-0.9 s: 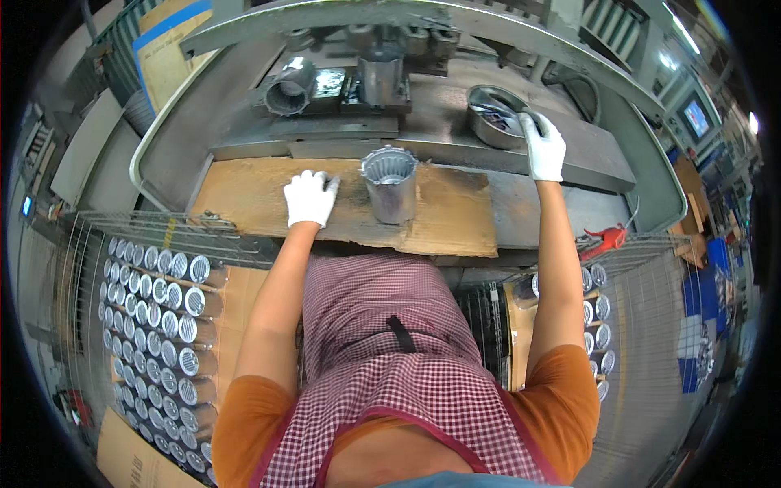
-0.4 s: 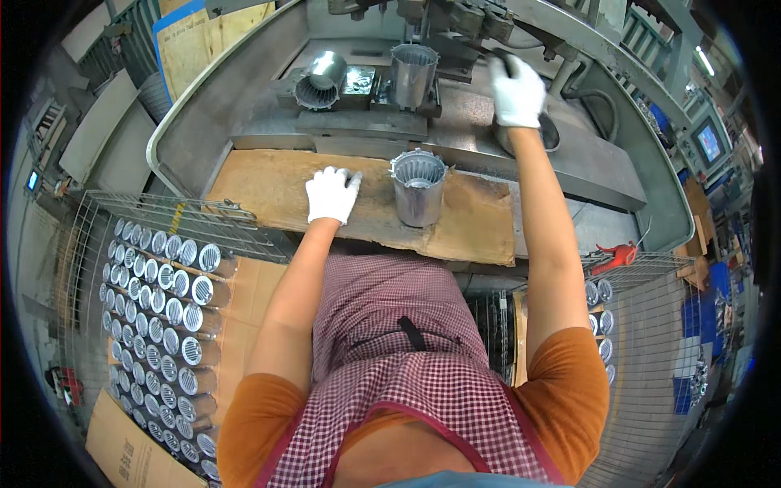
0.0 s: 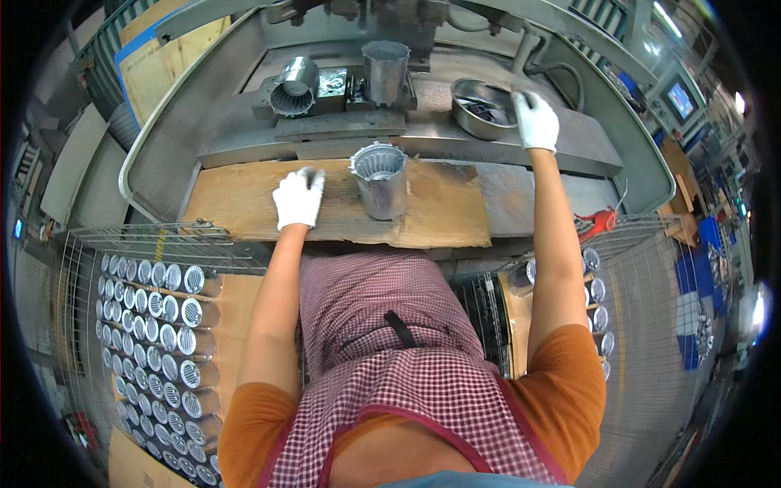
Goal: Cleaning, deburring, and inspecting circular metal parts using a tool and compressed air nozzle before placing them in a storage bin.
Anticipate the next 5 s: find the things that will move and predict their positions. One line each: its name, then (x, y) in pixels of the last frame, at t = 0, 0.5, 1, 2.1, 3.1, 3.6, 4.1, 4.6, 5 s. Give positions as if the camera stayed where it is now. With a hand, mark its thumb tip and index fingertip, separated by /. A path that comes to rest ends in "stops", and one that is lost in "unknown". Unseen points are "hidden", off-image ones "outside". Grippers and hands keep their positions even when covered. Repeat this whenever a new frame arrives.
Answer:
finned cylindrical metal part: (381, 181) (405, 190) (465, 266) (538, 352) (539, 363) stops
left hand: (322, 174)/(309, 171) (409, 222)/(385, 205) (445, 300)/(438, 274) (420, 215)/(413, 186) (323, 198)/(313, 199) (334, 204)/(327, 198) (336, 228)/(327, 211) stops
right hand: (514, 94)/(520, 95) (510, 203)/(526, 183) (502, 242)/(471, 232) (522, 358)/(548, 339) (565, 200)/(571, 199) (586, 203)/(594, 202) (579, 229)/(584, 209) (570, 229)/(572, 212) (573, 223)/(572, 209)

